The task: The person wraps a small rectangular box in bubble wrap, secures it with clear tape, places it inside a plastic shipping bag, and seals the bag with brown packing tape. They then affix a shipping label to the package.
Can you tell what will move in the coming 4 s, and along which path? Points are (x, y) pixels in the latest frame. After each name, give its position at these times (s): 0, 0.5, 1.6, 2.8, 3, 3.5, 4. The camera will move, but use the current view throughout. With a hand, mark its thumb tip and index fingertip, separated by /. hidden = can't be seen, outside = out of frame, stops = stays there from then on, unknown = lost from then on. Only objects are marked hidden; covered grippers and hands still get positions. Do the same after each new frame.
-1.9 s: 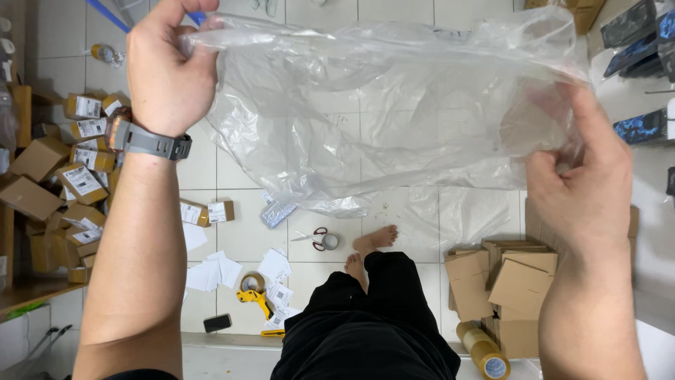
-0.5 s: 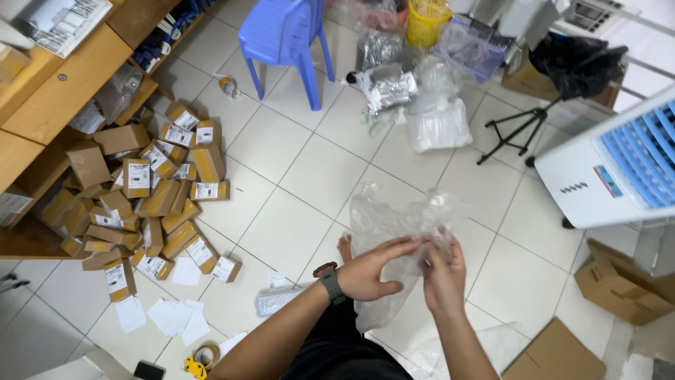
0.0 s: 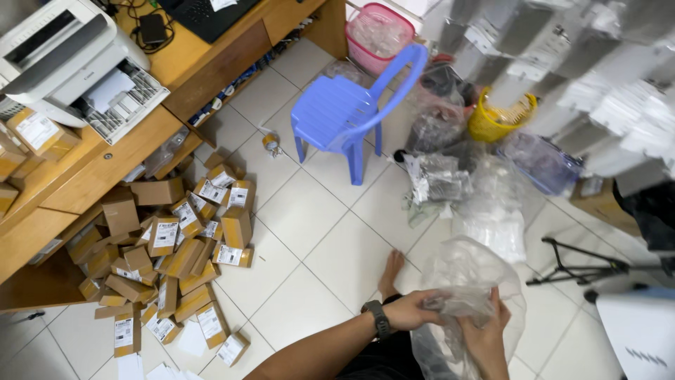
clear plastic bag: (464, 301) (454, 141) (365, 55) (368, 95) (369, 76) (381, 65) (401, 116)
blue plastic chair: (348, 111) (360, 129) (275, 128) stops
bunch of crumpled plastic scraps: (378, 34) (378, 34) (378, 34) (378, 41) (377, 37) (388, 42) (413, 65)
left hand: (447, 320)/(454, 293) (354, 130)/(358, 141) (355, 51)/(352, 44) (388, 62)/(389, 49) (388, 49)/(387, 41) (386, 52)/(384, 53) (398, 81)/(399, 82)
right hand: (458, 309)/(482, 286) (466, 129)/(475, 127) (378, 26)/(380, 25) (389, 86)/(392, 88) (384, 59)/(394, 64) (399, 47)/(383, 55) (429, 88)/(421, 103)

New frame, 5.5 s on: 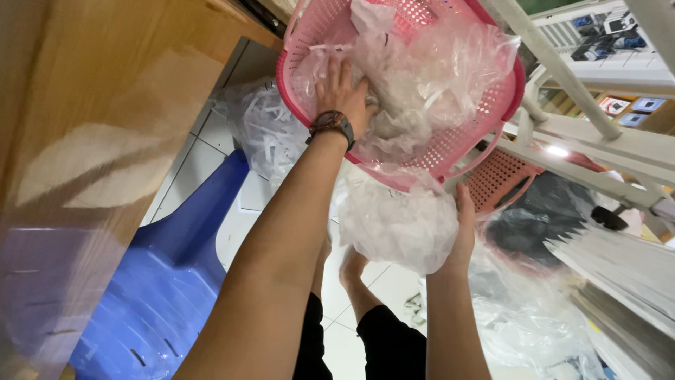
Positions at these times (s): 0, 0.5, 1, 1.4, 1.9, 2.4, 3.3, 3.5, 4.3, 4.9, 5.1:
clear plastic bag: (399, 220) (403, 273) outside outside outside outside outside outside outside outside outside
bunch of crumpled plastic scraps: (417, 84) (385, 98) (385, 98) (385, 98) hidden hidden hidden hidden hidden hidden hidden
left hand: (390, 103)/(377, 60) (381, 302)/(366, 251) outside outside outside outside outside outside outside outside outside
right hand: (463, 187)/(435, 173) (436, 287)/(405, 265) outside outside outside outside outside outside outside outside outside

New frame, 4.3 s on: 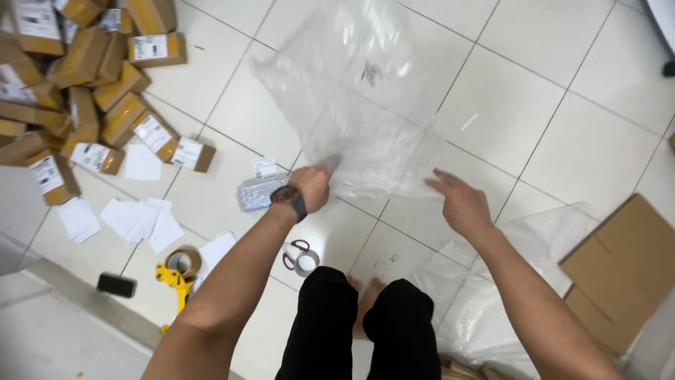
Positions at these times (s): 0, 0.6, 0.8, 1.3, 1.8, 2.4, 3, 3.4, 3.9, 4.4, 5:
clear plastic bag: (353, 106) (394, 178) (418, 210) (407, 221) (411, 213) (407, 231) (407, 265) (390, 257) (376, 248) (364, 247) (362, 233)
bubble-wrapped rectangular box: (269, 192) (269, 192) (269, 192) (269, 192) (293, 197) (331, 278) (394, 261) (399, 246) (384, 227) (372, 230) (380, 220)
left hand: (318, 181)/(343, 144) (352, 174)/(367, 174) (347, 167)/(364, 161) (342, 221)/(354, 212) (274, 214)/(276, 176) (310, 280)/(327, 272) (385, 274)/(379, 243) (384, 265)/(383, 239) (366, 246)/(368, 223) (365, 249)/(380, 241) (345, 229)/(364, 225)
right hand: (460, 193)/(429, 176) (451, 218)/(433, 210) (477, 248)/(478, 227) (412, 281)/(401, 257) (397, 268)/(390, 244) (390, 278)/(381, 251) (353, 311)/(340, 288) (362, 318)/(371, 306) (382, 287)/(372, 291) (398, 272)/(391, 276) (411, 278)/(409, 274)

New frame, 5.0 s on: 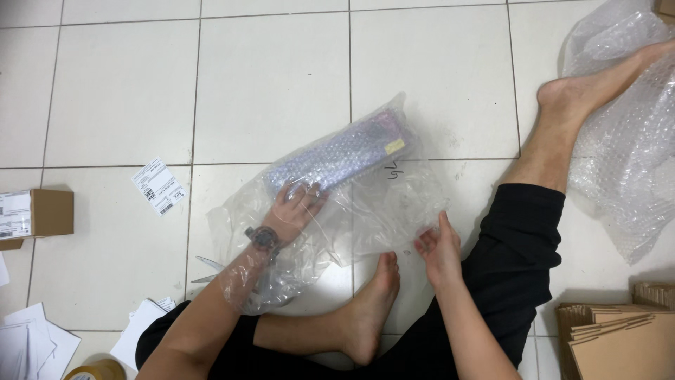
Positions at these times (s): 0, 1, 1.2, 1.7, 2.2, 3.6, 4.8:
clear plastic bag: (332, 201) (326, 203) (325, 198) (321, 192) (337, 184) stops
bubble-wrapped rectangular box: (337, 156) (340, 182) (340, 182) (340, 182) (347, 182) (332, 186) (352, 180)
left hand: (309, 209)/(330, 189) (273, 261)/(278, 250) (259, 236)/(260, 229) (294, 229)/(287, 207) (283, 182)/(275, 179) (258, 195)/(258, 177) (331, 184)/(316, 160)
right hand: (433, 221)/(427, 220) (452, 231)/(452, 225) (443, 193)/(443, 194) (417, 190)/(413, 177) (410, 151)/(420, 159) (354, 163)/(357, 153) (417, 155)/(423, 149)

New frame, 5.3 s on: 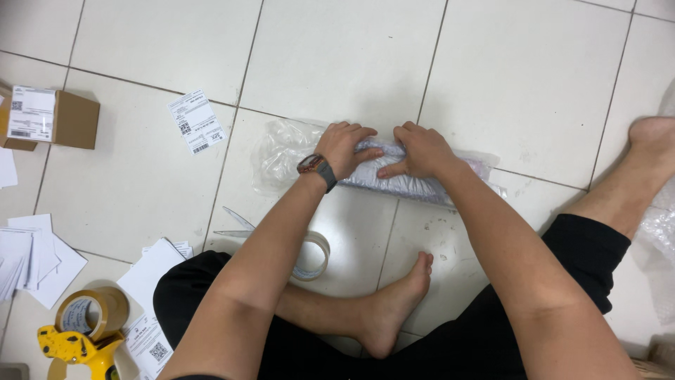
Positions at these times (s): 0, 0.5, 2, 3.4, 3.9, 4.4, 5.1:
clear plastic bag: (374, 167) (374, 166) (529, 276) (539, 205) (531, 215) (521, 228) (513, 258)
bubble-wrapped rectangular box: (401, 171) (396, 175) (528, 290) (540, 208) (532, 218) (521, 232) (518, 262)
yellow tape dispenser with brown tape: (84, 332) (84, 332) (84, 332) (84, 332) (84, 332) (63, 283) outside
left hand: (383, 152)/(377, 128) (350, 169)/(338, 161) (522, 243)/(537, 222) (466, 263)/(478, 226) (296, 267)/(294, 240) (108, 295)/(27, 298) outside
right hand: (379, 181)/(401, 147) (391, 186)/(422, 161) (559, 293)/(557, 276) (589, 215)/(664, 159) unknown

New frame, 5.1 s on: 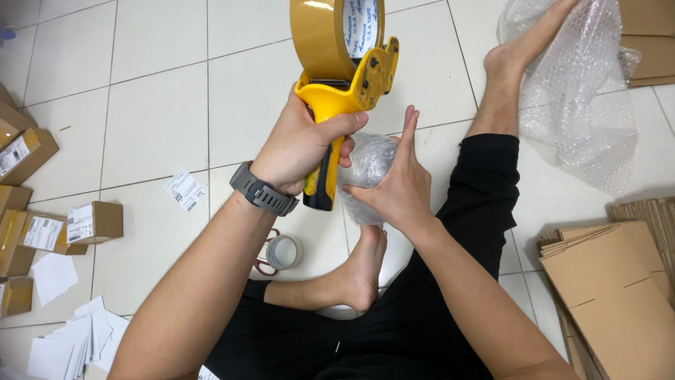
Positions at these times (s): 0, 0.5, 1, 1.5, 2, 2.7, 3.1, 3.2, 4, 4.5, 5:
clear plastic bag: (369, 174) (376, 180) (420, 136) (408, 153) (409, 149) (414, 129) (402, 137) (404, 136) (402, 139) (399, 148) (399, 148)
bubble-wrapped rectangular box: (369, 174) (376, 180) (420, 136) (408, 153) (409, 149) (414, 129) (402, 137) (404, 136) (402, 139) (399, 148) (399, 148)
yellow tape dispenser with brown tape: (340, 79) (352, 104) (378, 128) (417, 94) (405, 94) (392, 140) (363, 271) (361, 275) (367, 267) (365, 274) (367, 259)
left hand: (366, 116)/(358, 98) (369, 152)/(344, 111) (395, 176)/(362, 129) (423, 130)/(396, 90) (418, 126)/(394, 96) (397, 155)/(383, 130) (366, 144)/(388, 146) (366, 143)/(389, 146) (356, 137)/(392, 150) (358, 138)/(378, 147) (365, 140)/(376, 148)
right hand: (348, 191)/(420, 111) (364, 164)/(389, 118) (412, 88)/(429, 56) (428, 92)/(442, 80) (406, 158)/(409, 138) (396, 207)/(387, 190) (401, 211)/(391, 194) (406, 212)/(396, 195) (399, 205)/(386, 156) (408, 190)/(399, 139) (399, 202)/(398, 153)

